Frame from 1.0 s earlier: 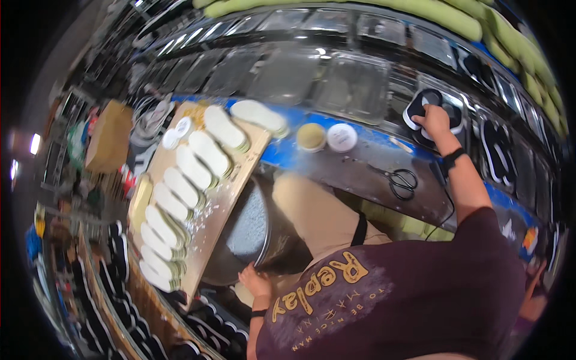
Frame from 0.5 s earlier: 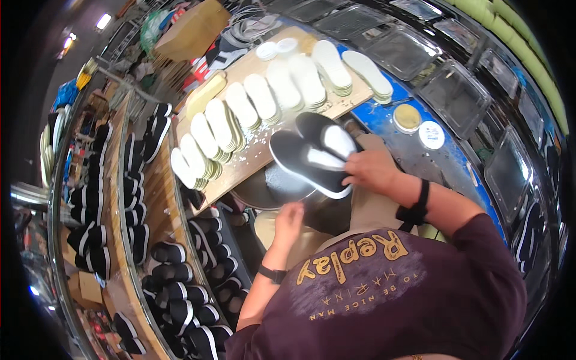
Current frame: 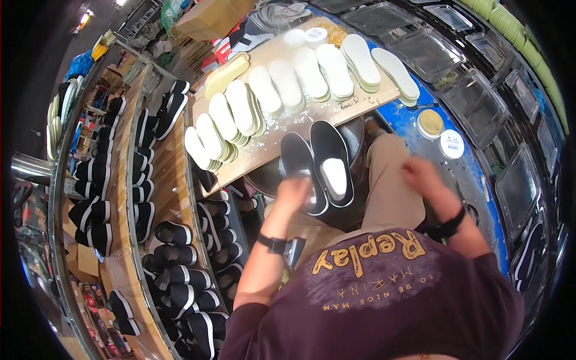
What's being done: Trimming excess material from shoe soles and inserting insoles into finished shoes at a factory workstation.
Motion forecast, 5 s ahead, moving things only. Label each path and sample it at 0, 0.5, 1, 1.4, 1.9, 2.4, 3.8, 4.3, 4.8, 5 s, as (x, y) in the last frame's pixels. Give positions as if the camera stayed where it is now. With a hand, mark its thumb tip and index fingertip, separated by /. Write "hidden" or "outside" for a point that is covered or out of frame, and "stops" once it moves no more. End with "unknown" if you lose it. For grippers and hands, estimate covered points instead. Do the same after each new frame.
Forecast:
pair of black slip-on shoes: (317, 166) (305, 172) (281, 189) (288, 197) (303, 179) (320, 159) stops
black scissors: (466, 203) (459, 204) (328, 170) (321, 167) (382, 157) (462, 216) stops
white and green insole: hidden hidden hidden hidden hidden hidden (252, 160) (310, 190) (308, 174) (309, 171)
white and green insole: hidden hidden hidden hidden hidden hidden (399, 103) (335, 179) (336, 163) (336, 164)
left hand: (309, 177)/(308, 192) (293, 175)/(300, 175) (282, 181)/(294, 177) (285, 196)/(294, 196) (302, 182)/(304, 184) (328, 139)/(326, 140) (205, 182)/(209, 175) (329, 227)/(326, 226) (313, 193)/(314, 192) (323, 182)/(320, 187)
right hand: (406, 175)/(405, 172) (465, 219)/(470, 207) (337, 183)/(346, 162) (326, 183)/(341, 170) (391, 169)/(404, 165) (462, 198)/(465, 192) (445, 103)/(439, 97) (356, 216)/(350, 209) (346, 185)/(349, 183) (346, 184)/(351, 184)

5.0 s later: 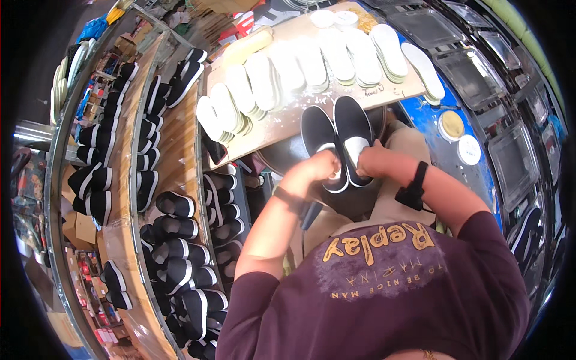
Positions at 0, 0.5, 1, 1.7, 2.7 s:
pair of black slip-on shoes: (337, 140) (286, 128) (167, 118) (179, 107) (179, 107)
white and green insole: (356, 149) (295, 150) hidden hidden hidden
pair of black slip-on shoes: (527, 234) (527, 234) (527, 234) (527, 234) (484, 137)
left hand: (340, 165)/(336, 171) (279, 147)/(276, 154) (151, 125)/(151, 127) (309, 177)/(313, 172) (323, 185)/(325, 174)
right hand: (363, 172)/(368, 171) (410, 140)/(409, 139) (408, 143)/(407, 141) (437, 151)/(435, 146) (476, 177)/(486, 177)

